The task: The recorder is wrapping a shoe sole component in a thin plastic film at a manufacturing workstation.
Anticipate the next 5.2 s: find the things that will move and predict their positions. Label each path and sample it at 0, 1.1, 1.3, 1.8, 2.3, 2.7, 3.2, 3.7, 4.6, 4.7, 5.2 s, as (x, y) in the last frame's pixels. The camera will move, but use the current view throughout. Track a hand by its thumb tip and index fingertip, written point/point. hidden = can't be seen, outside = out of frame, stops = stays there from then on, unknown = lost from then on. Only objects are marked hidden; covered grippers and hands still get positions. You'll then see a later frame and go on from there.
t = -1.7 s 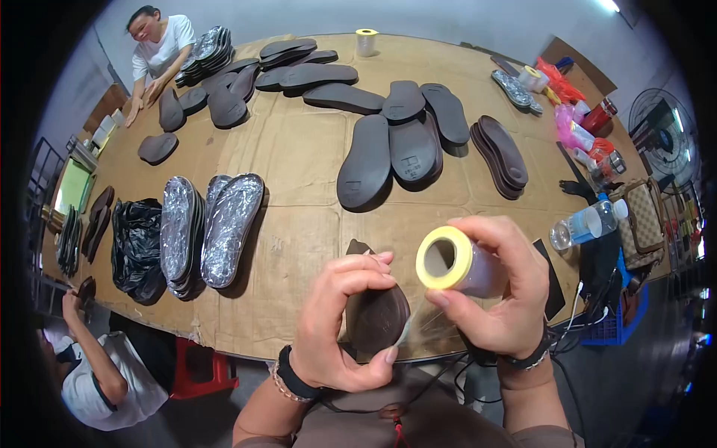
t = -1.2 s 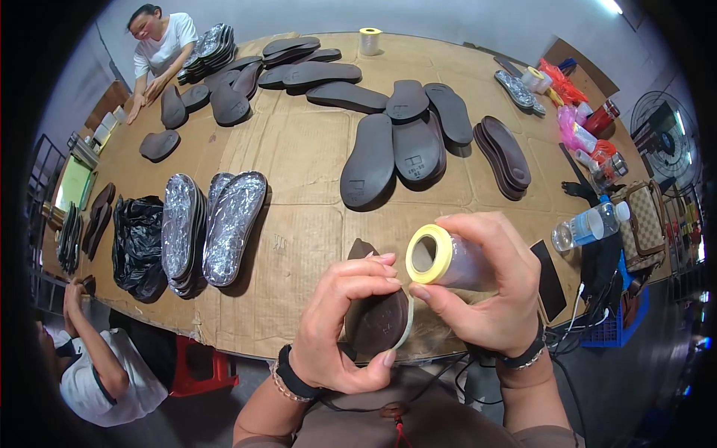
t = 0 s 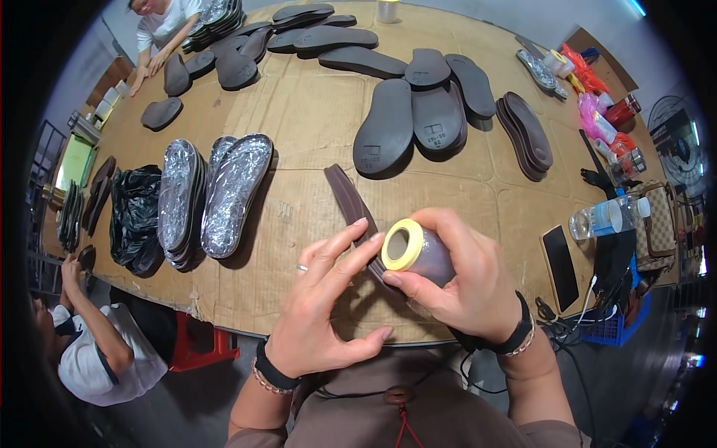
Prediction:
dark brown shoe sole: (361, 221) (383, 239) (386, 239) (385, 240) (380, 241) (379, 246) (379, 244) stops
plastic film roll with yellow tape edge: (418, 253) (453, 266) (452, 248) (435, 242) (417, 263) (430, 239) (420, 241) (414, 249) (421, 233) stops
left hand: (382, 328)/(379, 241) (385, 312)/(389, 223) (385, 315)/(397, 232) (385, 317)/(397, 231) (395, 318)/(387, 251) (393, 319)/(384, 242) (394, 318)/(385, 239) (392, 310)/(382, 242) (387, 295)/(376, 237) (387, 295)/(377, 237) (389, 303)/(382, 232)
right hand: (390, 279)/(413, 223) (420, 314)/(428, 241) (413, 286)/(434, 217) (399, 269)/(418, 210) (396, 290)/(402, 228) (408, 260)/(422, 207) (401, 255)/(413, 207) (397, 262)/(411, 214) (398, 246)/(417, 207) stops

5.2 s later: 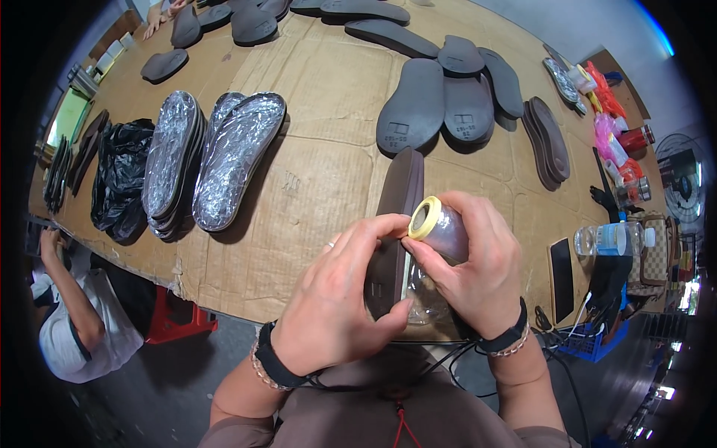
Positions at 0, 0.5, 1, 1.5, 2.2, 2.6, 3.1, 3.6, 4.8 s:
plastic film roll with yellow tape edge: (439, 228) (447, 227) (444, 225) (446, 225) (437, 226) (457, 213) (447, 206) (447, 205) (451, 212)
left hand: (400, 299)/(404, 222) (398, 307)/(406, 227) (399, 306)/(399, 217) (401, 308)/(400, 216) (410, 258)/(399, 210) (410, 266)/(398, 214) (411, 267)/(397, 213) (406, 239)/(391, 147) (406, 249)/(417, 142)
right hand: (413, 242)/(441, 200) (412, 242)/(452, 198) (414, 236)/(446, 199) (418, 237)/(449, 199) (417, 248)/(438, 199) (432, 233)/(447, 194) (427, 224)/(451, 189) (427, 221)/(452, 180) (434, 229)/(454, 185)

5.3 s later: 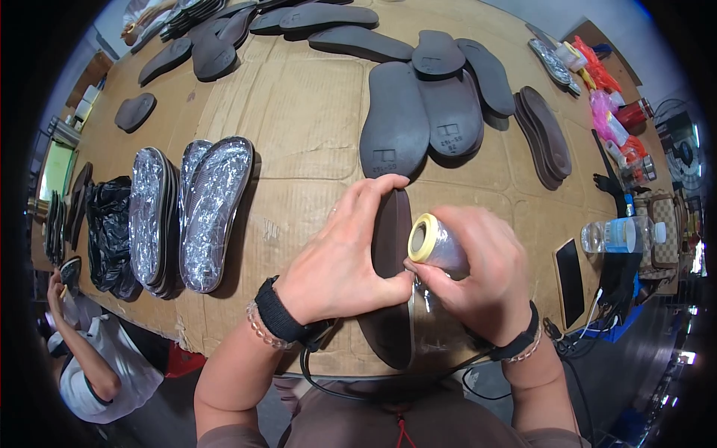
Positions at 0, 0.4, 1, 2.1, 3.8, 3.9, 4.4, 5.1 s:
dark brown shoe sole: (390, 271) (390, 286) (384, 282) (390, 309) (403, 324) (403, 325) (425, 335) (418, 322)
plastic film roll with yellow tape edge: (438, 244) (437, 262) (445, 230) (465, 226) (472, 222) (465, 225) (539, 300) (563, 275)
left hand: (400, 278)/(397, 178) (405, 286)/(409, 204) (398, 287)/(407, 202) (407, 290)/(408, 216) (420, 303)/(420, 240) (421, 303)/(422, 239) (428, 341)/(470, 323) (432, 341)/(451, 282)
right hand: (423, 264)/(438, 216) (425, 285)/(433, 233) (418, 247)/(446, 210) (431, 247)/(462, 204) (439, 240)/(470, 201) (436, 242)/(463, 207) (469, 338)/(559, 257) (493, 302)/(590, 235)

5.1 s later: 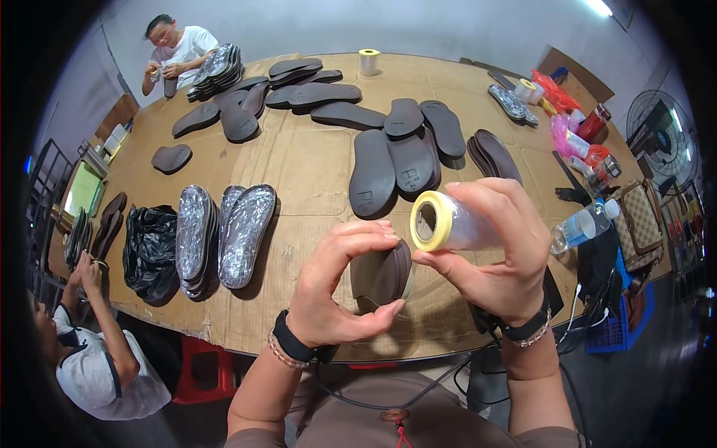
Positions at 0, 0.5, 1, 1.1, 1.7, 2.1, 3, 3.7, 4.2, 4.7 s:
dark brown shoe sole: (379, 277) (381, 286) (381, 303) (379, 307) (383, 315) (377, 325) (363, 285) (354, 279) stops
plastic film roll with yellow tape edge: (454, 223) (440, 229) (434, 260) (436, 270) (437, 262) (426, 281) (401, 307) (403, 326) (401, 302) (393, 300)
left hand: (394, 300)/(390, 241) (398, 307)/(393, 248) (402, 326)/(391, 265) (397, 331)/(386, 273) (400, 343)/(391, 283) (403, 350)/(382, 302) (378, 353)/(369, 293) (373, 343)/(371, 303) (376, 345)/(375, 295) (370, 332)/(352, 288)
right hand: (420, 253)/(454, 191) (408, 261)/(435, 203) (411, 300)/(424, 229) (414, 310)/(420, 240) (409, 289)/(428, 240) (398, 308)/(418, 260) (391, 328)/(395, 282) (388, 348)/(391, 308) (383, 323)/(396, 284) (376, 326)/(387, 281)

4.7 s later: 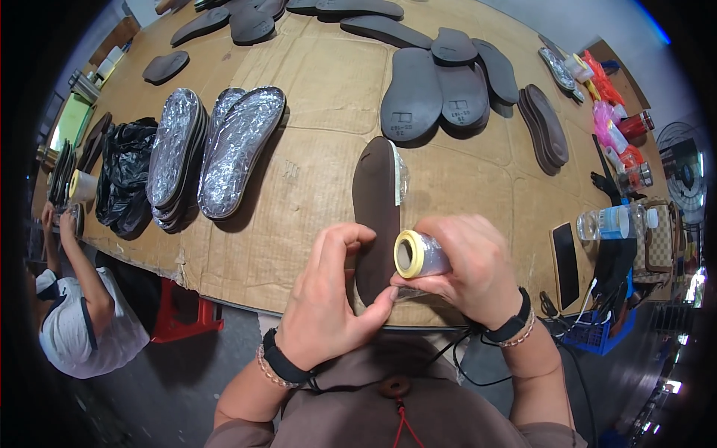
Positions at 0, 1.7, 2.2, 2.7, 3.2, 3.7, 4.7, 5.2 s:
dark brown shoe sole: (378, 222) (384, 217) (385, 218) (384, 219) (388, 215) (385, 212) stops
plastic film roll with yellow tape edge: (423, 255) (426, 226) (441, 208) (431, 206) (431, 208) (445, 190) (436, 190) (451, 177)
left hand: (386, 291)/(373, 232) (386, 252)/(405, 154) (386, 259)/(399, 156) (388, 257)/(401, 155) (392, 231)/(418, 156) (385, 239)/(410, 146) (396, 213)/(412, 153) (393, 220)/(411, 148)
right hand: (396, 284)/(421, 230) (411, 247)/(431, 197) (413, 233)/(437, 183) (411, 227)/(435, 178) (412, 231)/(425, 178) (420, 210)/(443, 162) (419, 213)/(435, 158) (422, 194)/(444, 147)

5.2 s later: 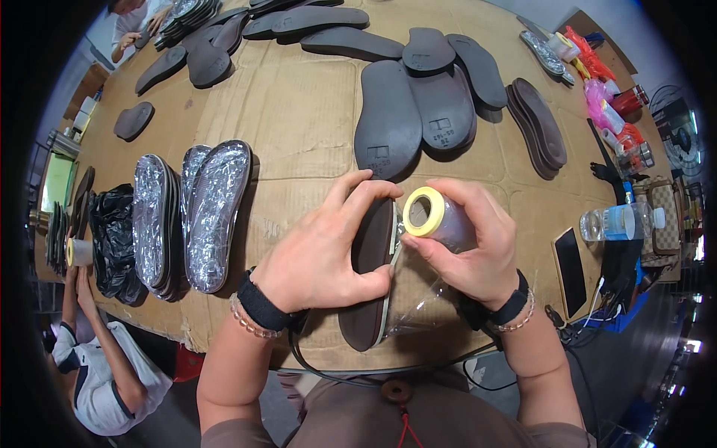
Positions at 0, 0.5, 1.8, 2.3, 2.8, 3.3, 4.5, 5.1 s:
plastic film roll with yellow tape edge: (438, 220) hidden (428, 213) (426, 214) (427, 207) (420, 205) (424, 203) (425, 197)
left hand: (381, 271)/(391, 188) (383, 271)/(393, 184) (386, 266)/(389, 185) (383, 245)/(389, 187) unknown

